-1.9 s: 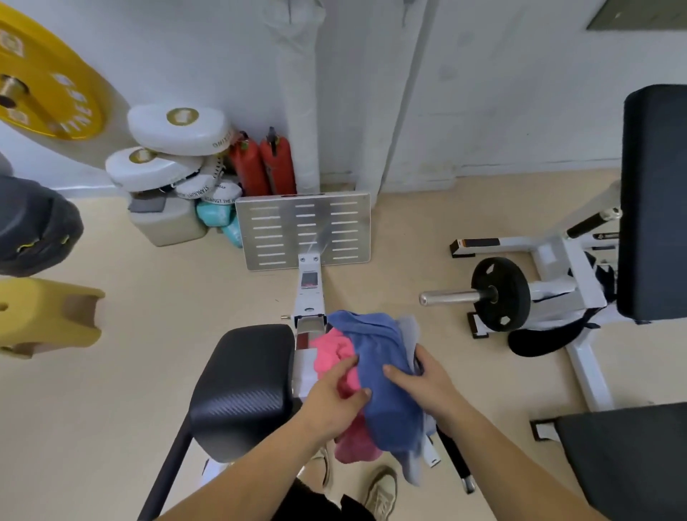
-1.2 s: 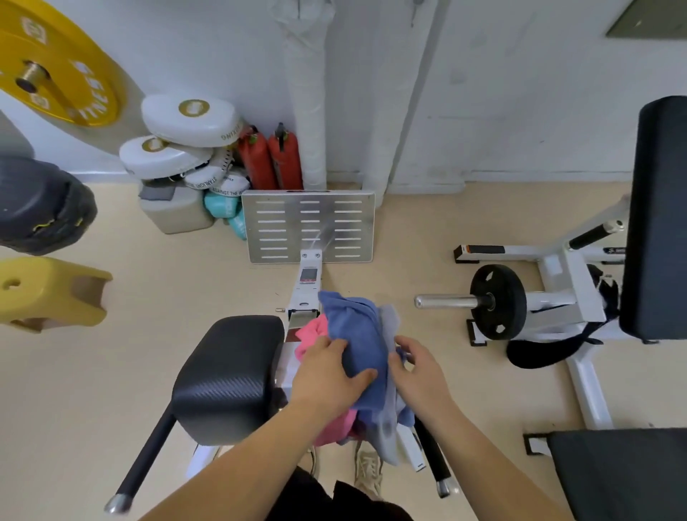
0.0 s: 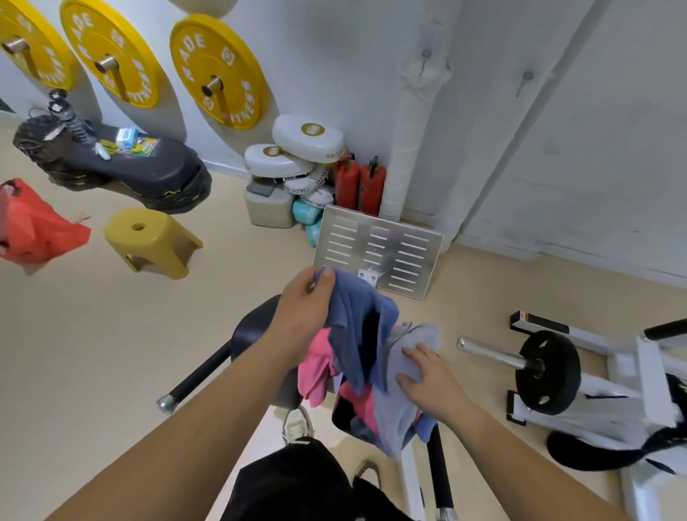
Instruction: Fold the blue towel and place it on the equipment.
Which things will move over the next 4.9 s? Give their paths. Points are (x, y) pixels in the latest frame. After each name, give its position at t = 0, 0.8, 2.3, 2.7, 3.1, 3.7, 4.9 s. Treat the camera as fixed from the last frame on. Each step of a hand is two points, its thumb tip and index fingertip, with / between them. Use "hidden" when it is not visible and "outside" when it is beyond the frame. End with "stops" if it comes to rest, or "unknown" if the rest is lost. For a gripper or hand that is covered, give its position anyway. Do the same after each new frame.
blue towel: (357, 328) (374, 340) outside (102, 520) (75, 478) outside outside
left hand: (328, 269)/(336, 283) (366, 260)/(368, 253) (62, 423)/(29, 464) (13, 503)/outside outside outside/(19, 496) (30, 515)/(43, 461)
right hand: (401, 377)/(404, 348) (407, 333)/(388, 327) (183, 520)/outside (238, 416)/(246, 427) (296, 396)/(292, 409) outside (40, 494)/(11, 494)

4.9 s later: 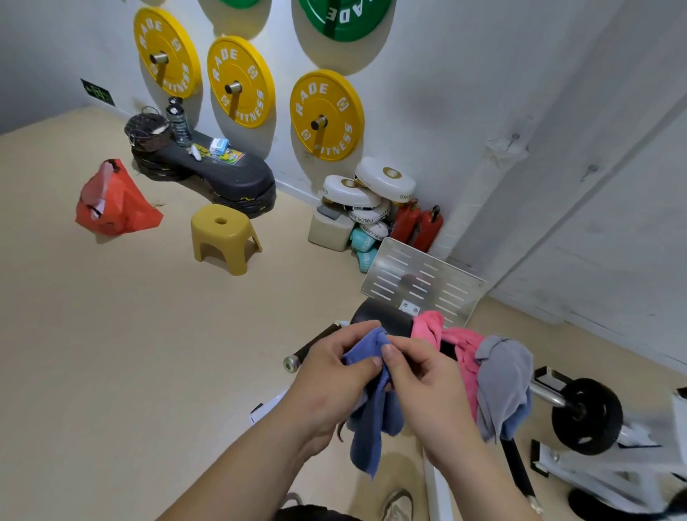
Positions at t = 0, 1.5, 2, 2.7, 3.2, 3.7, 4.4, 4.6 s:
blue towel: (372, 400) (383, 404) (401, 408) (402, 386) (400, 389) (385, 355) (380, 339) (382, 363)
left hand: (378, 359)/(382, 328) (381, 363)/(397, 343) (381, 399)/(370, 388) (326, 376)/(327, 376) (324, 373)/(336, 377) (304, 329)/(310, 314) (309, 272)/(302, 292) (314, 290)/(310, 312)
right hand: (385, 347)/(372, 341) (395, 358)/(391, 354) (456, 338)/(448, 343) (514, 342)/(504, 345) (507, 345)/(495, 349) (499, 326)/(491, 326) (492, 297)/(485, 303) (485, 311)/(476, 318)

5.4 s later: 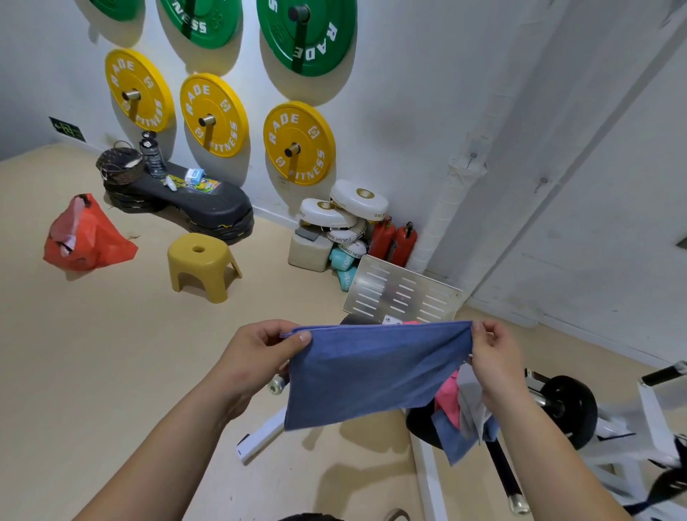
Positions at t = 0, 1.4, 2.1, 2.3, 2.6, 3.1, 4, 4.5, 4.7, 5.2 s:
blue towel: (370, 371) (349, 385) (363, 375) (383, 388) (395, 384) (385, 338) (376, 310) (368, 339) stops
left hand: (305, 333)/(311, 342) (354, 346)/(364, 346) (340, 307)/(347, 309) (356, 312)/(362, 314) (386, 328)/(390, 332) (374, 291)/(375, 295) (367, 263)/(370, 263) (339, 328)/(347, 330) (346, 319)/(344, 323) (345, 319)/(343, 318)
right hand: (477, 323)/(467, 330) (394, 349)/(401, 323) (401, 345)/(394, 336) (427, 340)/(415, 335) (446, 357)/(439, 356) (423, 314)/(418, 313) (415, 280)/(412, 271) (384, 352)/(381, 352) (379, 349)/(382, 357) (402, 344)/(399, 346)

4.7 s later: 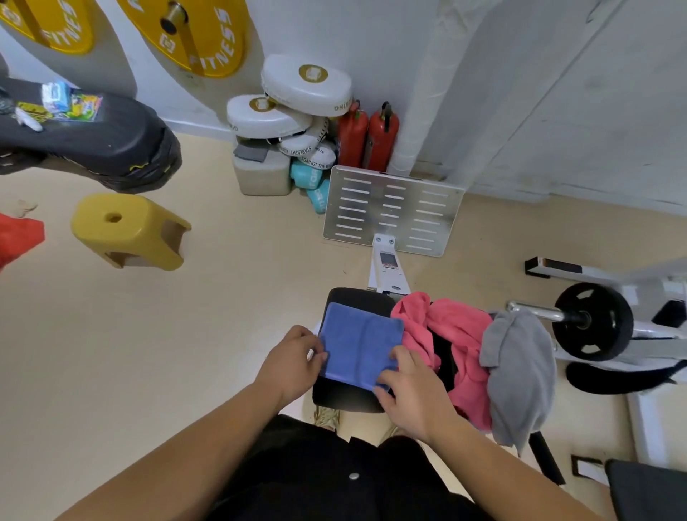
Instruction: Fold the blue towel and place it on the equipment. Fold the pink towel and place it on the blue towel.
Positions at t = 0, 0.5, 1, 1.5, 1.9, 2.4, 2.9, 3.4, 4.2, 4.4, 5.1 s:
pink towel: (414, 325) (414, 325) (426, 344) (510, 371) outside outside outside outside outside outside outside
left hand: (323, 352)/(322, 356) (322, 351)/(318, 355) (360, 364)/(362, 354) (453, 354)/(467, 350) outside outside outside outside outside outside outside
right hand: (379, 388)/(385, 389) (411, 374)/(406, 370) (439, 355)/(446, 366) (550, 368)/(559, 383) outside outside outside outside outside outside outside

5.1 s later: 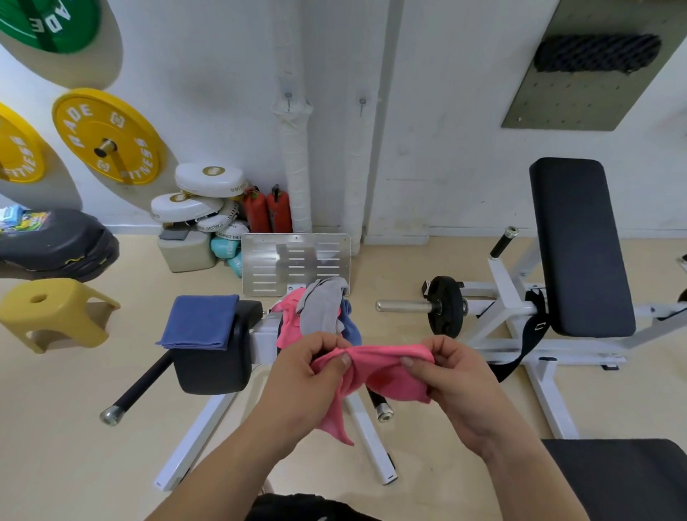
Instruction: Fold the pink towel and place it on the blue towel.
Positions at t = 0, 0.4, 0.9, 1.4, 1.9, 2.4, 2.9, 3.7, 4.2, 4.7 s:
pink towel: (370, 376) (367, 417) (343, 395) (339, 410) (333, 383) (357, 345) (343, 347) (356, 367) (352, 387) (340, 395)
left hand: (341, 357)/(354, 354) (361, 364)/(365, 361) (341, 356)/(353, 344) (335, 360)/(351, 350) (284, 308)/(302, 303) (266, 288)/(278, 282) (267, 285)/(278, 275) (291, 313)/(297, 319) (342, 346)/(361, 344) (352, 351)/(357, 344)
right hand: (403, 364)/(410, 360) (377, 347)/(366, 353) (357, 360)/(347, 353) (365, 364)/(353, 339) (378, 386)/(397, 374) (430, 338)/(438, 331) (441, 346)/(432, 346) (417, 306)/(411, 311) (357, 350)/(343, 339) (352, 340)/(337, 371)

